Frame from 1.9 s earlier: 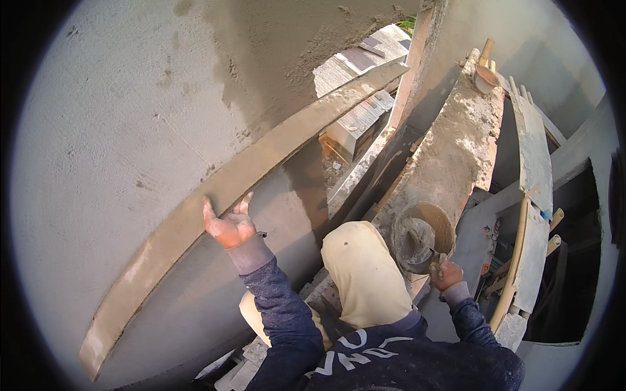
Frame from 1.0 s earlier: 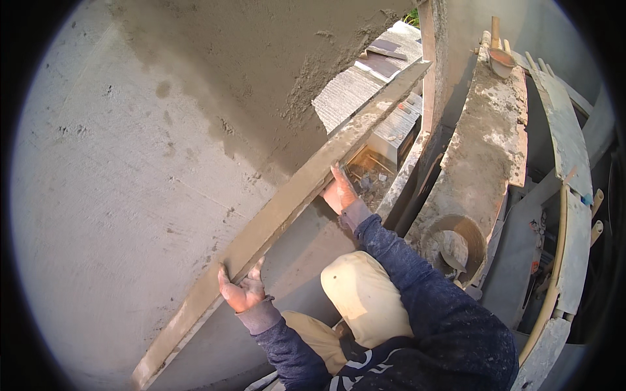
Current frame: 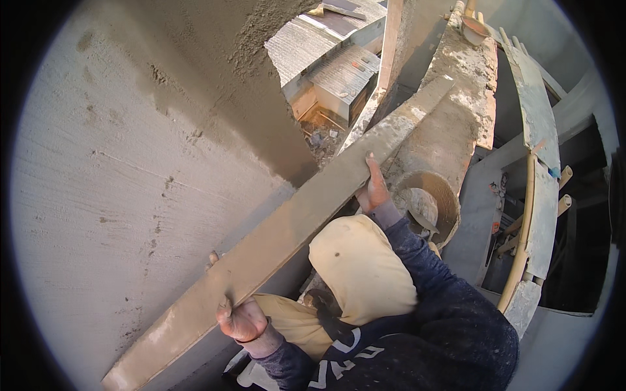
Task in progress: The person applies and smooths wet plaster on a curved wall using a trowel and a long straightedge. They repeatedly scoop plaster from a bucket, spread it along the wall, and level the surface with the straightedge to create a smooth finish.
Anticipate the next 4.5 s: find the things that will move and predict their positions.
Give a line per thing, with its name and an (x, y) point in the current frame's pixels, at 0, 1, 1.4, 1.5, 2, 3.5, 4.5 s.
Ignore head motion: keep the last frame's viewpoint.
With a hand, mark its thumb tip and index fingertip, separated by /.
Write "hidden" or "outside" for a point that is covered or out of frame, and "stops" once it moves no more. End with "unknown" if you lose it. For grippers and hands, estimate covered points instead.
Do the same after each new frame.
long metal straightedge: (291, 225) (308, 220) (321, 216) (324, 216) (328, 229) (309, 221) (328, 229)
trowel with wooden handle: (428, 227) (464, 195) (464, 122) (460, 112) (443, 108) (456, 109) (457, 102)
left hand: (222, 307)/(209, 271) (149, 362)/(144, 339) (156, 357)/(144, 338) (158, 352)/(146, 337) (150, 353)/(145, 344) (148, 364)/(142, 337) (147, 343)/(136, 328)
right hand: (368, 157)/(354, 154) (487, 227)/(481, 215) (471, 135)/(475, 129) (465, 124)/(470, 118) (455, 120)/(458, 114) (459, 130)/(463, 119) (449, 120)/(455, 119)

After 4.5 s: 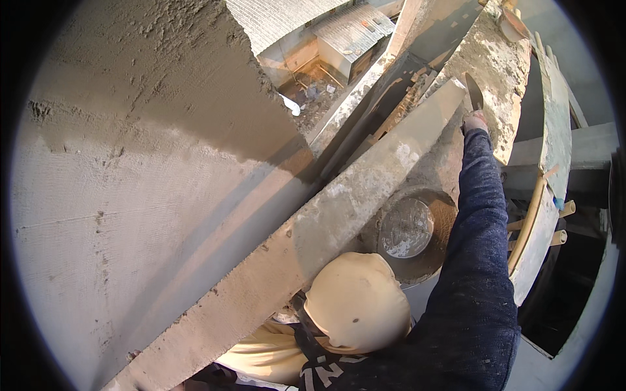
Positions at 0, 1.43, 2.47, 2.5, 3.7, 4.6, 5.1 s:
long metal straightedge: (298, 246) (189, 273) (37, 190) (33, 196) (24, 208) (26, 195) (39, 185)
trowel with wooden handle: (475, 102) (436, 243) stops
left hand: outside/(114, 367) outside/(124, 364) (89, 341)/(87, 351) (87, 345)/(85, 360) unknown
right hand: (459, 117)/(466, 116) (314, 151)/(288, 135) unknown

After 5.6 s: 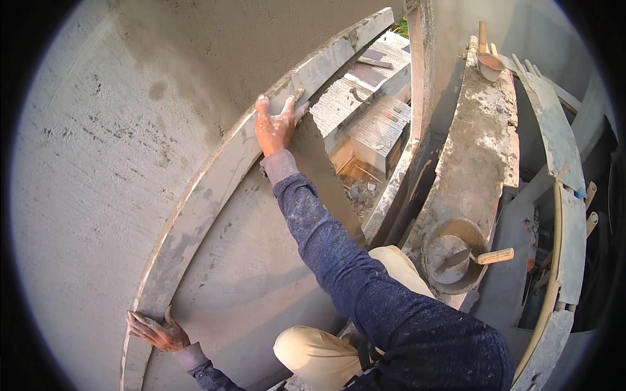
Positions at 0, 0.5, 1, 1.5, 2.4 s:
long metal straightedge: (219, 176) (225, 177) (245, 198) (183, 166) (260, 206)
left hand: (166, 305)/(132, 311) (169, 302)/(135, 308) (186, 315)/(156, 320) (148, 302)/(114, 313) (183, 352)/(179, 356)
right hand: (261, 98)/(304, 91) (264, 99)/(306, 91) (278, 132)/(315, 123) (238, 70)/(281, 64) (280, 153)/(304, 143)

